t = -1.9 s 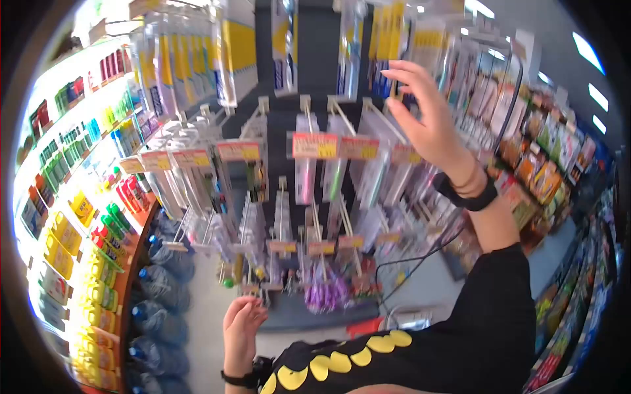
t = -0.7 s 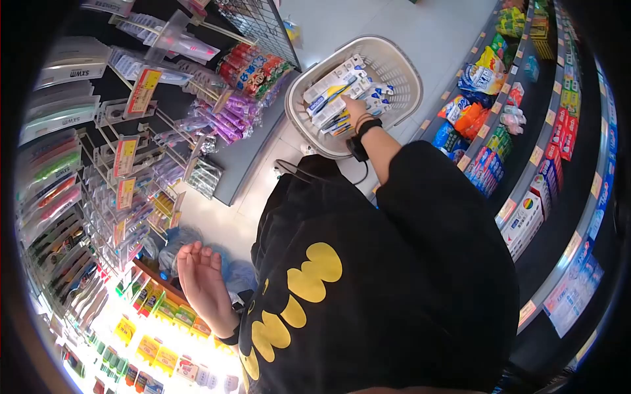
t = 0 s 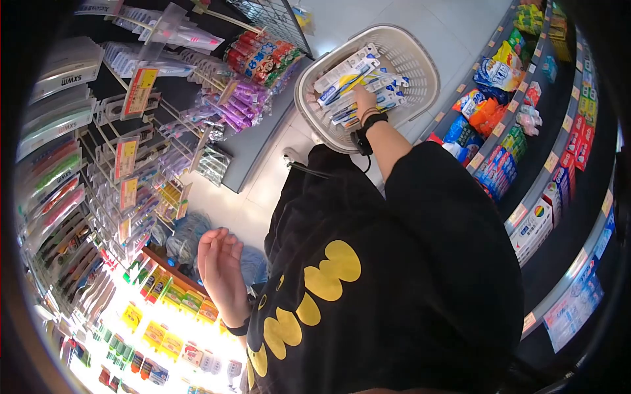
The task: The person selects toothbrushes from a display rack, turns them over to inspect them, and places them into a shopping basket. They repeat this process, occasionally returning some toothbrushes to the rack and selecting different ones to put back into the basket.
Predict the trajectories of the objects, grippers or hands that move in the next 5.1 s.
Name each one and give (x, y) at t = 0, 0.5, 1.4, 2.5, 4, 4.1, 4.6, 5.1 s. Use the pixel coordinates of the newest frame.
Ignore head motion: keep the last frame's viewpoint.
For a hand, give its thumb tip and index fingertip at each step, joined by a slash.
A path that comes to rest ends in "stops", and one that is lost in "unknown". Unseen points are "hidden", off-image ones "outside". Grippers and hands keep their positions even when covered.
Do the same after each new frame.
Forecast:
blue toothbrush pack: (349, 84) (323, 105) (124, 269) hidden hidden hidden hidden hidden
blue toothbrush pack: hidden (348, 84) (118, 282) (108, 334) hidden hidden hidden hidden
left hand: (211, 244)/(215, 231) (245, 197)/(240, 173) (159, 304)/(152, 274) unknown
right hand: (354, 87)/(356, 90) (336, 106)/(312, 92) (135, 304)/(124, 284) (106, 352)/(92, 309) unknown

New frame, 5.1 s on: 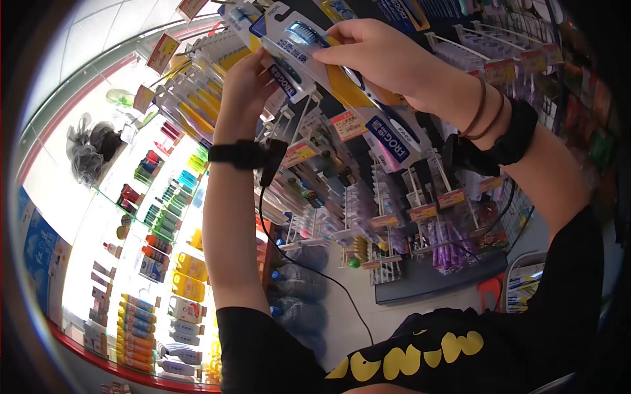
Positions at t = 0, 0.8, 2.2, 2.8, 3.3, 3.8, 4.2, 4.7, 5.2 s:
blue toothbrush pack: (340, 84) (303, 60) hidden hidden hidden hidden hidden hidden hidden
blue toothbrush pack: hidden hidden hidden hidden hidden hidden (531, 294) (531, 284) (539, 245)
left hand: (257, 50)/(270, 51) (264, 45)/(295, 47) (248, 344)/(230, 319) (424, 267)/(433, 257) (455, 286)/(461, 281) (444, 302)/(447, 297) (451, 306)/(453, 302) (449, 306)/(452, 302) (474, 282)/(479, 271)
right hand: (319, 62)/(323, 62) (263, 33)/(278, 33) (410, 209)/(401, 204) (568, 272)/(568, 269) (520, 306)/(529, 300) (531, 293)/(527, 297) (526, 295)/(525, 299) (530, 282)/(532, 287) (537, 251)/(543, 244)

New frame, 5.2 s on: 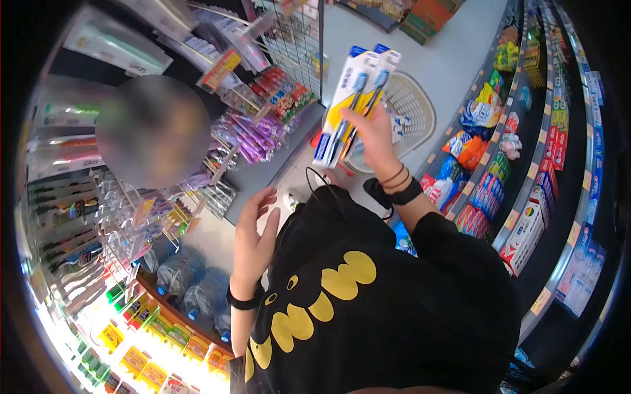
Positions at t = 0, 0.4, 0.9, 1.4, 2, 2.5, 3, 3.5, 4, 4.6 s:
blue toothbrush pack: (344, 106) (194, 178) hidden hidden hidden hidden hidden hidden hidden hidden
orange and navy toothbrush pack: (371, 98) (183, 186) hidden hidden hidden hidden hidden hidden hidden hidden
left hand: (274, 212)/(271, 193) (238, 225)/(222, 198) (80, 360)/(73, 350) unknown
right hand: (346, 112)/(352, 97) (220, 181)/(220, 136) unknown

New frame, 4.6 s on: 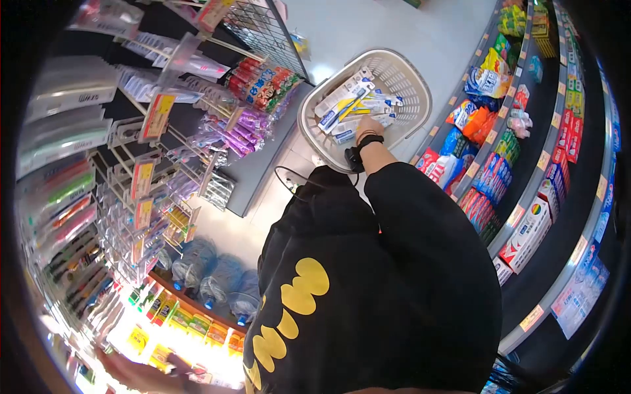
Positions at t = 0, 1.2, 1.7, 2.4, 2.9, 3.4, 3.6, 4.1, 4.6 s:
blue toothbrush pack: hidden (340, 99) (356, 100) (189, 247) (155, 319) (119, 373) hidden hidden hidden
pink toothbrush pack: hidden hidden hidden (149, 230) (125, 303) (139, 359) (148, 386) (156, 386) (148, 385)
orange and navy toothbrush pack: hidden hidden hidden (121, 173) (87, 280) (100, 334) (106, 350) (121, 379) (142, 386)
left hand: (112, 349)/(95, 342) (252, 286)/(250, 282) (250, 286)/(250, 283) (202, 281)/(187, 233) (190, 324)/(168, 289) (177, 375)/(150, 352) outside/(155, 374) outside/(170, 377) outside/(158, 377)
right hand: (358, 120)/(364, 117) (336, 84)/(335, 91) (353, 87)/(358, 91) (179, 281)/(163, 240) (163, 343)/(136, 312) (131, 384)/(99, 365) unknown

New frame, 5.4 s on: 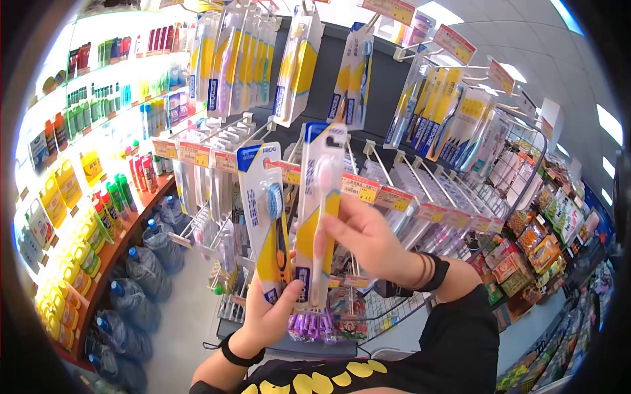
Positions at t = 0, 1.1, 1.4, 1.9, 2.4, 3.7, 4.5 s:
pink toothbrush pack: (319, 215) (365, 192) (412, 125) (419, 108) (401, 99) (430, 115) hidden
orange and navy toothbrush pack: (268, 223) (280, 237) (281, 245) (291, 255) (301, 260) (341, 227) (408, 109)
left hand: (298, 283)/(286, 251) (307, 289)/(306, 265) (306, 291)/(304, 266) (313, 298)/(312, 274) (321, 302)/(319, 279) (356, 287)/(361, 279) (305, 303)/(310, 292)
right hand: (324, 222)/(309, 216) (365, 194)/(348, 185) (422, 106)/(413, 105) (427, 89)/(420, 87) (410, 91)/(405, 91) (360, 260)/(355, 226) (418, 95)/(416, 93)

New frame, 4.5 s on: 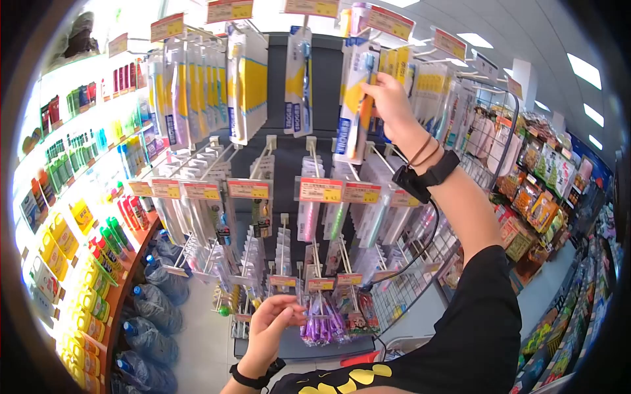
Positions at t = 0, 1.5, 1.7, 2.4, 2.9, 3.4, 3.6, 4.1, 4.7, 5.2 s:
left hand: (289, 311)/(293, 299) (284, 331)/(288, 327) (296, 331)/(299, 328) (309, 334)/(312, 329) (318, 334)/(320, 330) (340, 332)/(344, 332) (342, 336)/(345, 333) (351, 342)/(352, 341) (353, 343)/(354, 342) (358, 341)/(358, 341)
right hand: (361, 85)/(360, 83) (390, 387)/outside (393, 386)/outside (390, 385)/(390, 391) (392, 388)/(391, 393) outside (410, 382)/(408, 385) (399, 373)/(401, 373) (406, 369)/(402, 370) (397, 373)/(394, 374)

